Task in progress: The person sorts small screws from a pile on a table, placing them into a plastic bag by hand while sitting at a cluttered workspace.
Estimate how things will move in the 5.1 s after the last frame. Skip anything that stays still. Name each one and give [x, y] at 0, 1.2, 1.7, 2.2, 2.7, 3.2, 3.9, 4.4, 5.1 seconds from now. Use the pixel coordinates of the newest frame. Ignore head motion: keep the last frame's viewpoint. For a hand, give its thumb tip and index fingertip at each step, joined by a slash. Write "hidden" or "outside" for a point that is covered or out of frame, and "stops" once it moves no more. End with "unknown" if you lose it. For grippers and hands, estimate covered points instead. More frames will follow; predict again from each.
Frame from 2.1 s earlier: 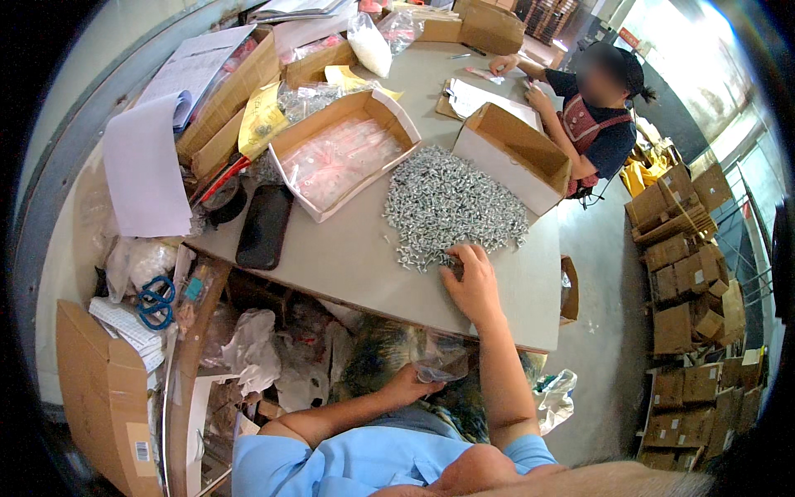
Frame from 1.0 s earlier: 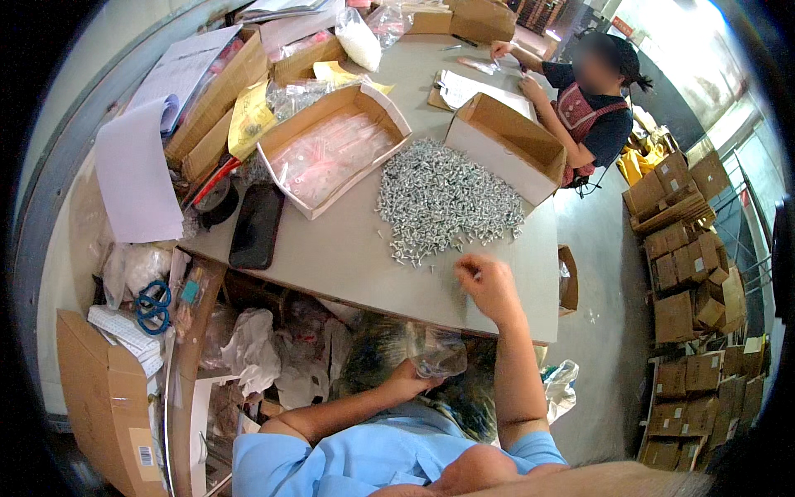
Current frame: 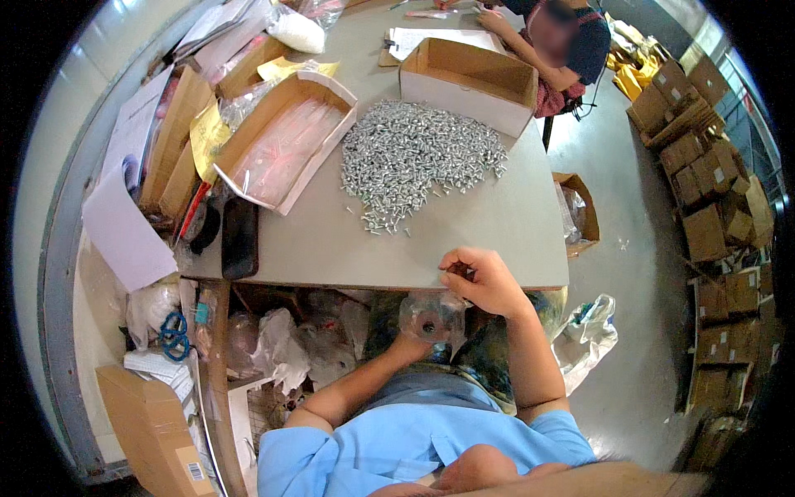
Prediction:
small clear zip bag: [426, 344] [407, 343] [304, 211] [274, 160] hidden hidden hidden hidden hidden
small clear zip bag: hidden hidden hidden hidden [265, 141] [257, 153] [339, 310] [400, 343] [441, 344]
bunch of small silver screws: hidden hidden hidden hidden hidden [425, 212] [437, 254] [453, 243] [452, 291]
left hand: [448, 336]/[440, 325] [405, 336]/[399, 333] [286, 197]/[289, 207] [274, 145]/[266, 141] [260, 134]/[253, 136] [243, 130]/[242, 127] [340, 293]/[345, 291] [401, 349]/[394, 342] [458, 349]/[452, 329]
right hand: [446, 280]/[447, 270] [417, 342]/[422, 333] [447, 288]/[451, 282] [449, 274]/[453, 271] [403, 269]/[392, 236] [411, 259]/[420, 211] [437, 268]/[436, 240] [474, 245]/[461, 228] [453, 288]/[450, 278]

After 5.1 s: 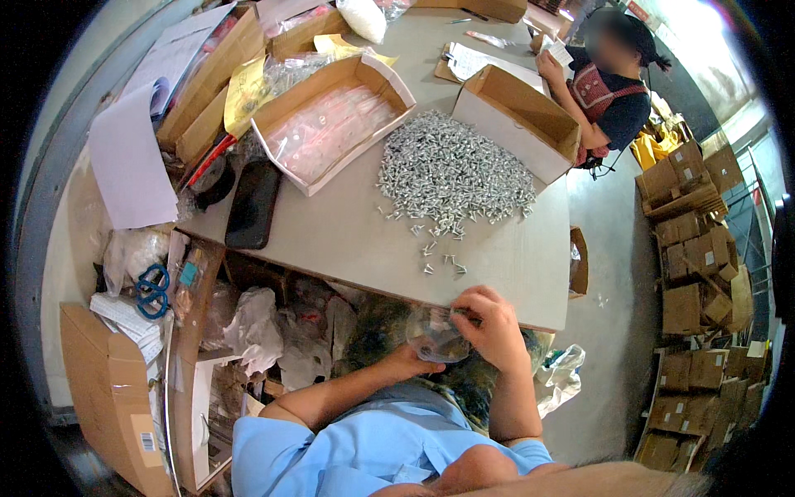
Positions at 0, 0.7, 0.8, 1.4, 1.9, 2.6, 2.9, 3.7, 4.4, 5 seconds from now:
bunch of small silver screws: hidden hidden hidden hidden [472, 242] [470, 264] [478, 274] [463, 312] hidden hidden
right hand: [464, 311]/[462, 301] [444, 294]/[444, 283] [435, 271]/[439, 256] [465, 262]/[468, 247] [464, 245]/[470, 232] [469, 268]/[474, 254] [475, 278]/[478, 265] [466, 307]/[464, 296] [431, 250]/[438, 238] [446, 305]/[448, 294]

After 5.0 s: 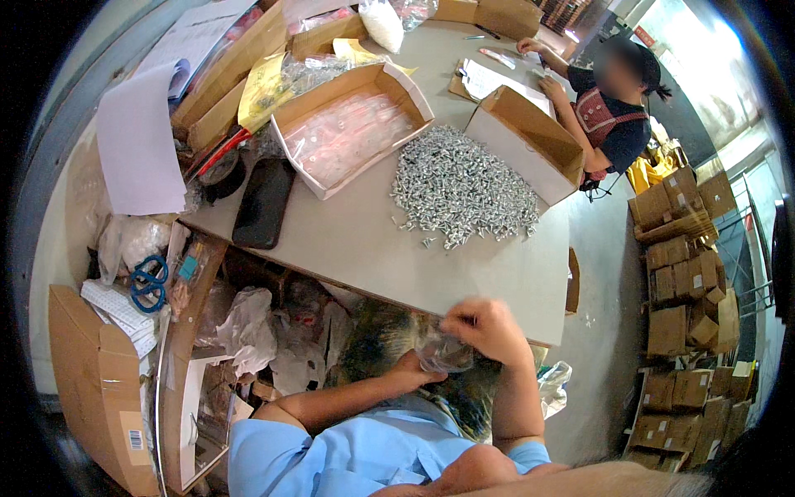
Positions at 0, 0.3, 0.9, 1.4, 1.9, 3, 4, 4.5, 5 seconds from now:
small clear zip bag: [432, 368] [430, 364] [422, 369] [389, 374] [429, 370] [335, 125] hidden hidden hidden
small clear zip bag: hidden hidden hidden hidden hidden hidden [374, 254] [384, 360] [415, 368]
bunch of small silver screws: hidden hidden hidden hidden hidden hidden [453, 243] [462, 280] [461, 280]
left hand: [446, 376]/[444, 363] [445, 374]/[443, 359] [431, 378]/[434, 356] [385, 401]/[404, 362] [423, 367]/[420, 359] [343, 114]/[338, 104] [381, 248]/[379, 248] [388, 359]/[392, 356] [427, 381]/[431, 366]
right hand: [452, 316]/[454, 306] [451, 254]/[457, 251] [567, 300]/[568, 298] [398, 395]/[395, 381] [436, 380]/[446, 369] [464, 342]/[471, 341] [440, 283]/[444, 247] [462, 302]/[475, 269] [472, 296]/[477, 279]

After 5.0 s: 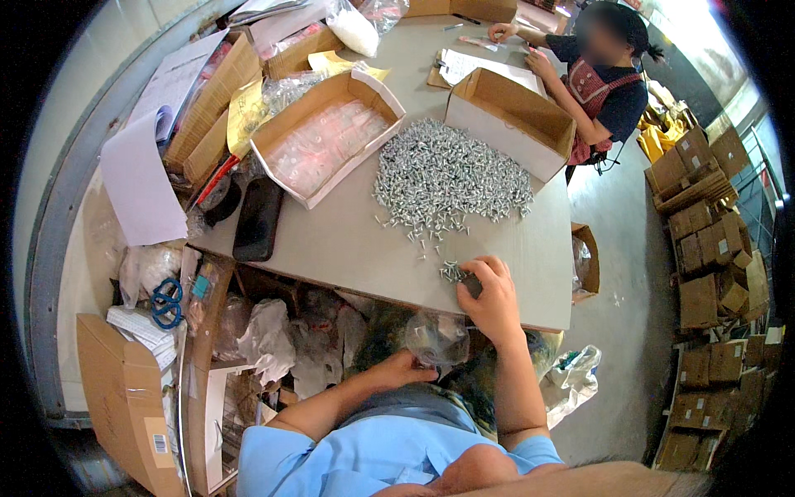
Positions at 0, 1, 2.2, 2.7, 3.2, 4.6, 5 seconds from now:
bunch of small silver screws: [452, 271] [451, 275] [455, 320] hidden hidden hidden hidden
left hand: [435, 377]/[441, 361] [448, 362]/[446, 351] stops
right hand: [465, 286]/[468, 268] [454, 288]/[454, 273] [455, 316]/[459, 304] [443, 291]/[448, 282] [421, 259]/[429, 233] [467, 242]/[473, 235] [453, 324]/[452, 318]

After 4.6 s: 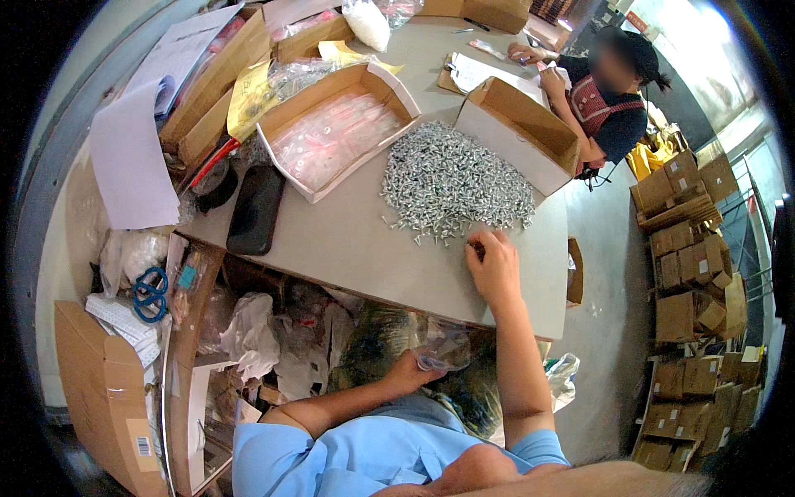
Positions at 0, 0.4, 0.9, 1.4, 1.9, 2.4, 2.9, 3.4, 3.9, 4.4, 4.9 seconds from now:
small clear zip bag: [431, 365] [421, 364] [410, 362] [411, 372] [419, 376] [331, 133] [326, 147] [368, 127] [288, 65] hidden hidden
small clear zip bag: hidden hidden hidden hidden hidden hidden hidden hidden hidden [318, 135] [334, 126]
left hand: [444, 372]/[442, 359] [439, 366]/[436, 354] [407, 375]/[403, 361] [403, 386]/[408, 357] [409, 378]/[411, 376] [322, 126]/[316, 128] [320, 140]/[318, 138] [362, 126]/[357, 125] [298, 69]/[290, 65] [317, 128]/[315, 128] [333, 122]/[332, 118]
right hand: [470, 249]/[475, 242] [455, 330]/[454, 324] [440, 345]/[440, 336] [422, 391]/[427, 380] [426, 391]/[429, 381] [463, 324]/[469, 322] [466, 316]/[471, 314] [468, 315]/[472, 312] [466, 313]/[468, 309] stops

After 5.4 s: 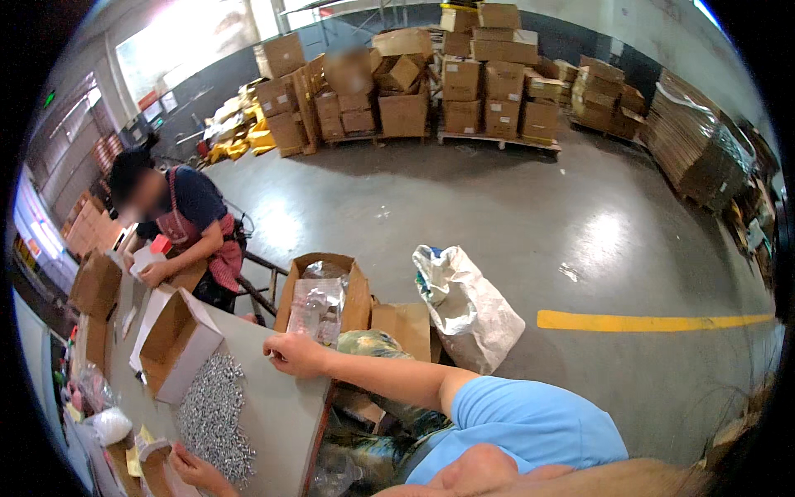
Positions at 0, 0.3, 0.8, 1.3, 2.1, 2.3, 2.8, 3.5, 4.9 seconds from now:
small clear zip bag: hidden hidden hidden [202, 444] [197, 445] [206, 446] [205, 450] [208, 429] hidden
left hand: [179, 449]/[175, 450] [182, 449]/[176, 443] [197, 447]/[195, 444] [197, 446]/[196, 445] [196, 444]/[193, 443] [201, 443]/[204, 451] [202, 446]/[200, 451] [210, 427]/[208, 438] [219, 436]/[215, 443]
right hand: [276, 360]/[272, 353] [277, 353]/[274, 348] [282, 349]/[279, 345] [284, 349]/[282, 345] [283, 348]/[283, 343] [282, 347]/[282, 342] [284, 353]/[283, 347] [296, 327]/[296, 325] [535, 228]/[537, 232]

